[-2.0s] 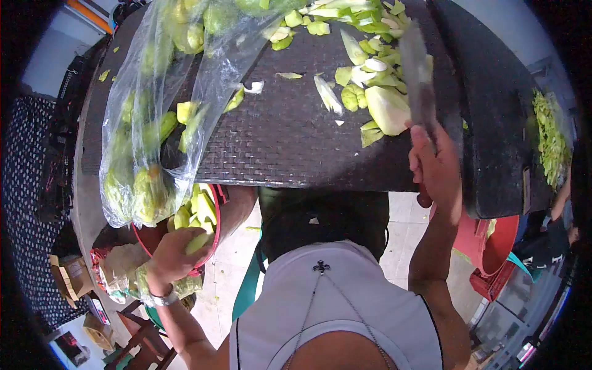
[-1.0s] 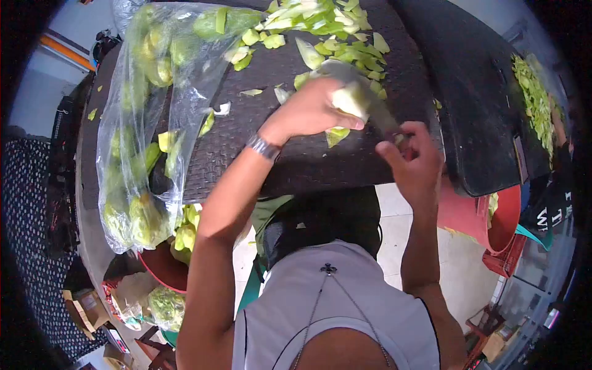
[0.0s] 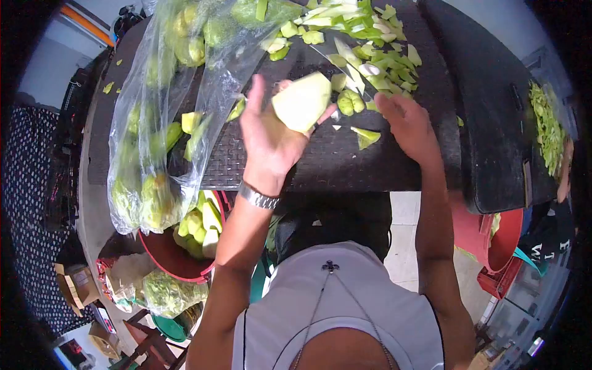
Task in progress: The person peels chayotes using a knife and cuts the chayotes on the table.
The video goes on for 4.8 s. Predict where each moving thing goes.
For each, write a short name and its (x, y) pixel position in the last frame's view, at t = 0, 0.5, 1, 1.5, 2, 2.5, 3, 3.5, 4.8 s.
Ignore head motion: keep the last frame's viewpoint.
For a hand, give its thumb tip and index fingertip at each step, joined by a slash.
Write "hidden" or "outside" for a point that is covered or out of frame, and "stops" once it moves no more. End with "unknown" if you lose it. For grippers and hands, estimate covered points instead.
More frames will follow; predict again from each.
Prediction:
large knife with reddish handle: (356, 83) (349, 112) (327, 131) (353, 124) (350, 135) (354, 131) (355, 139) (384, 105) (302, 130)
peeled chayote half: (302, 102) (313, 107) (323, 112) (311, 121) (312, 118) (326, 127) (328, 122) (320, 122) (332, 120)
left hand: (253, 81)/(293, 77) (282, 81)/(325, 78) (290, 101)/(317, 94) (283, 99)/(308, 94) (282, 96)/(305, 92) (302, 102)/(335, 101) (306, 98)/(334, 97) (280, 97)/(315, 92) (283, 102)/(330, 97)
right hand: (378, 95)/(388, 111) (362, 143)/(380, 140) (349, 152)/(376, 138) (372, 135)/(342, 161) (362, 158)/(355, 163) (362, 153)/(350, 154) (360, 169)/(350, 174) (371, 145)/(364, 149) (329, 156)/(346, 140)

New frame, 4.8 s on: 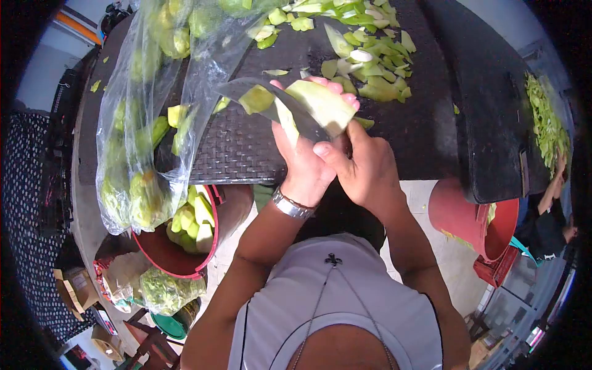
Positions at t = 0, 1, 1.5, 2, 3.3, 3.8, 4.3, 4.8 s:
large knife with reddish handle: (291, 118) (355, 95) (333, 115) (335, 113) (366, 113) (374, 74) (381, 54) (343, 39)
peeled chayote half: (323, 107) (298, 98) (292, 97) (310, 105) (195, 237) hidden hidden hidden
pile of chayote peels: (368, 46) (368, 46) (368, 46) (368, 46) (368, 46) (366, 29) (351, 17) (331, 1)
left hand: (270, 90)/(321, 83) (270, 76)/(299, 67) (263, 76)/(289, 71) (283, 84)/(321, 81) (201, 245)/(191, 229) (220, 220)/(201, 202) (229, 215)/(215, 200) (193, 201)/(193, 183)
right hand: (320, 146)/(338, 128) (377, 99)/(335, 145) (347, 135)/(336, 142) (342, 137)/(328, 146) (407, 136)/(411, 129) (410, 95)/(413, 90) (410, 66)/(407, 57) (369, 47)/(376, 43)

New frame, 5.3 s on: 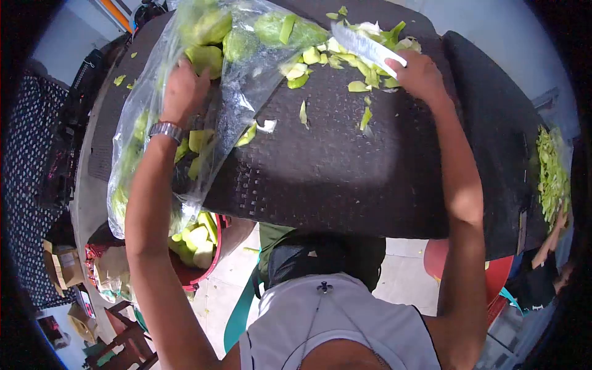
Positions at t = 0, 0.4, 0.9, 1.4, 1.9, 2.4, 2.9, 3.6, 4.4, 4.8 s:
large knife with reddish handle: (377, 55) (416, 75) (361, 103) (364, 127) (399, 105) (392, 117) (341, 180) (388, 93) (339, 190) (353, 161)
whole green chayote: (205, 61) (212, 64) (312, 129) (353, 140) (310, 122) (345, 143) (356, 160) (325, 153) (337, 163) (337, 174)
pile of chayote peels: (370, 48) (386, 64) stops
left hand: (209, 70)/(192, 70) (218, 41)/(214, 50) (332, 150)/(323, 125) (357, 173)/(345, 134) (264, 99)/(322, 91) (355, 163)/(358, 127) (357, 165)/(349, 130) (339, 180)/(333, 142) (336, 203)/(336, 148) (336, 196)/(335, 151)
right hand: (391, 58)/(397, 55) (434, 85)/(419, 83) (373, 141)/(389, 134) (390, 156)/(410, 150) (411, 125)/(410, 152) (402, 152)/(405, 158) (363, 202)/(391, 183) (405, 117)/(421, 124) (372, 203)/(392, 177) (379, 179)/(396, 164)

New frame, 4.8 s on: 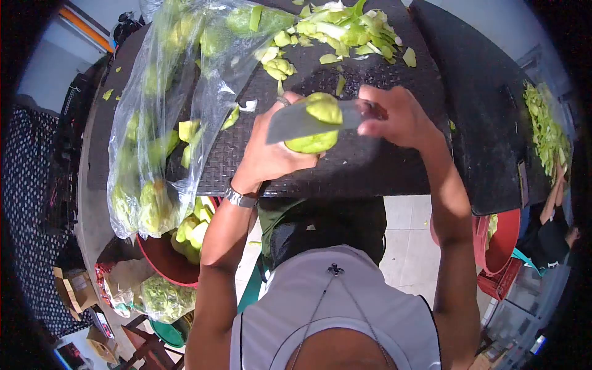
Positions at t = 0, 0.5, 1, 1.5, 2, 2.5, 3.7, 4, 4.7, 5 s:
large knife with reddish handle: (328, 117) (355, 66) (314, 139) (309, 141) (330, 107) (312, 150) (311, 145) (348, 91) (303, 161) (300, 164)
whole green chayote: (313, 128) (295, 116) (318, 129) (312, 136) (313, 139) (317, 126) (320, 132) (309, 139) (296, 121) (304, 124)
left hand: (319, 153)/(309, 109) (310, 134)/(307, 94) (336, 152)/(302, 107) (308, 140)/(320, 125) (324, 136)/(327, 118) (342, 154)/(309, 112) (338, 164)/(317, 128) (335, 144)/(315, 125) (266, 100)/(305, 103) (280, 103)/(315, 108)
right hand: (355, 127)/(372, 115) (375, 91)/(386, 106) (338, 156)/(367, 128) (328, 161)/(359, 142) (355, 128)/(370, 122) (333, 170)/(362, 146) (336, 159)/(358, 137) (368, 114)/(384, 121) (326, 182)/(354, 155) (319, 185)/(349, 160)

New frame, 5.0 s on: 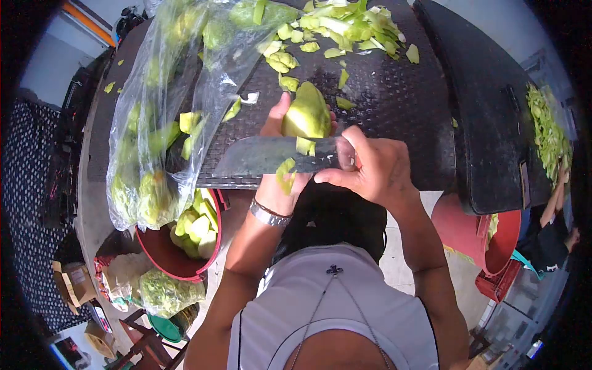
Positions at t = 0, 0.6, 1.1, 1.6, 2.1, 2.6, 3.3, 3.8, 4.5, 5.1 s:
large knife with reddish handle: (301, 155) (335, 60) (297, 87) (337, 39) (324, 61) (324, 60) (345, 49) (361, 29) (342, 41) (302, 79)
whole green chayote: (306, 115) (307, 96) (308, 54) (314, 65) (312, 69) (316, 73) (316, 69) (300, 55) (319, 68) (316, 61)
left hand: (282, 93)/(317, 100) (284, 72)/(310, 69) (286, 35)/(320, 40) (296, 36)/(323, 37) (293, 40)/(316, 39) (302, 48)/(320, 41) (306, 45)/(327, 51) (279, 31)/(306, 33) (309, 48)/(327, 49) (297, 49)/(322, 51)
right hand: (320, 177)/(350, 152) (355, 82)/(372, 88) (317, 105)/(338, 80) (351, 67)/(373, 71) (347, 78)/(367, 71) (334, 79)/(361, 78) (355, 64)/(377, 67) (372, 57)/(386, 69) (337, 65)/(359, 71) (318, 100)/(346, 87)

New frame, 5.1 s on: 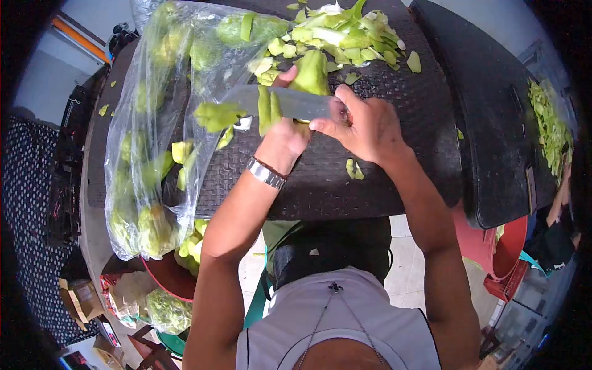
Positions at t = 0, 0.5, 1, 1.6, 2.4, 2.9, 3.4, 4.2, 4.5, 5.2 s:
large knife with reddish handle: (296, 105) (316, 78) (336, 50) (295, 112) (380, 41) (295, 103) (315, 89) (324, 80) (366, 42) (289, 121)
whole green chayote: (310, 81) (303, 87) (300, 84) (309, 82) (303, 83) (314, 80) (309, 91) (318, 97) (317, 89) (302, 84)
left hand: (289, 70)/(316, 70) (278, 68)/(300, 62) (275, 59)/(303, 59) (289, 68)/(314, 65) (283, 57)/(311, 58) (293, 64)/(322, 65) (285, 68)/(308, 64) (297, 77)/(318, 74) (297, 67)/(329, 70) (280, 63)/(315, 70)
right hand: (314, 128)/(344, 110) (339, 95)/(365, 92) (355, 75)/(369, 89) (314, 132)/(344, 113) (395, 62)/(411, 78) (314, 124)/(347, 111) (334, 107)/(363, 97) (338, 104)/(366, 97) (376, 70)/(398, 77) (313, 139)/(335, 111)

